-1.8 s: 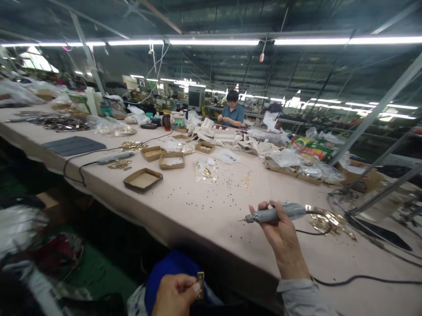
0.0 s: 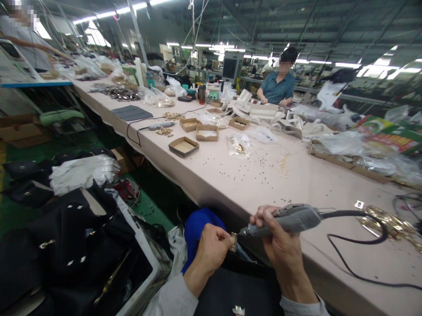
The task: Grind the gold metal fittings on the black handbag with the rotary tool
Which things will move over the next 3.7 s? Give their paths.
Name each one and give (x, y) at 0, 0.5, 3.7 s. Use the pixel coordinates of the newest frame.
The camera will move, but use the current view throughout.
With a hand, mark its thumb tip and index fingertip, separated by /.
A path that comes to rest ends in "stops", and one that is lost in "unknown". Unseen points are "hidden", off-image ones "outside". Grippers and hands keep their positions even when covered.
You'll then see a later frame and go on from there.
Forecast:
grey corded rotary tool: (285, 222) (271, 210) (306, 258)
right hand: (265, 213)/(268, 220) (242, 216)/(249, 220) (306, 258)/(300, 251)

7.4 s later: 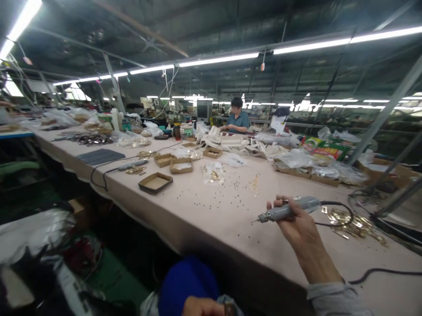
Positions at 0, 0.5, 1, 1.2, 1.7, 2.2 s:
grey corded rotary tool: (290, 210) (280, 262) (275, 265) (276, 266) (276, 272) (279, 283)
right hand: (286, 197)/(287, 198) (270, 248)/(272, 241) (264, 251)/(267, 245) (265, 253)/(267, 245) (260, 262)/(264, 250) (254, 280)/(259, 261)

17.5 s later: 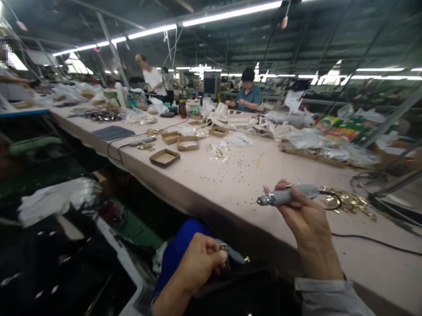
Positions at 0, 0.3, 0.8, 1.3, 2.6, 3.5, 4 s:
grey corded rotary tool: (288, 196) (277, 238) (251, 234) (265, 219) (252, 189) (270, 192) (281, 187)
gold rectangular metal fitting: hidden (215, 280) (192, 270) (166, 279) (228, 207) (230, 218) hidden
right hand: (288, 189)/(290, 184) (280, 230)/(280, 221) (255, 225)/(257, 217) (270, 213)/(272, 204) (251, 184)/(254, 183) (272, 189)/(274, 181) (285, 185)/(289, 177)

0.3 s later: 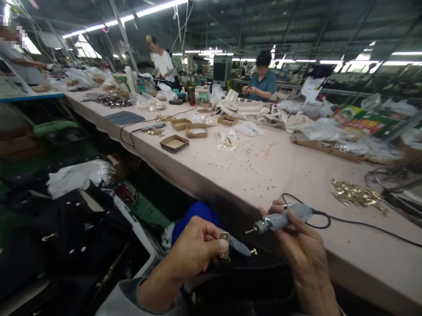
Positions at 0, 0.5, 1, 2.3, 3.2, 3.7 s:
grey corded rotary tool: (284, 219) (259, 212) (273, 200) (261, 175) (279, 178) (292, 173)
gold rectangular metal fitting: (224, 246) (202, 238) (181, 241) (236, 190) (238, 200) hidden
left hand: (233, 248)/(225, 258) (206, 236)/(198, 243) (184, 243)/(179, 242) (239, 189)/(234, 193) (239, 199)/(239, 201) unknown
right hand: (288, 211)/(288, 204) (263, 205)/(265, 199) (279, 194)/(281, 187) (260, 170)/(263, 169) (281, 175)/(285, 168) (296, 171)/(300, 164)

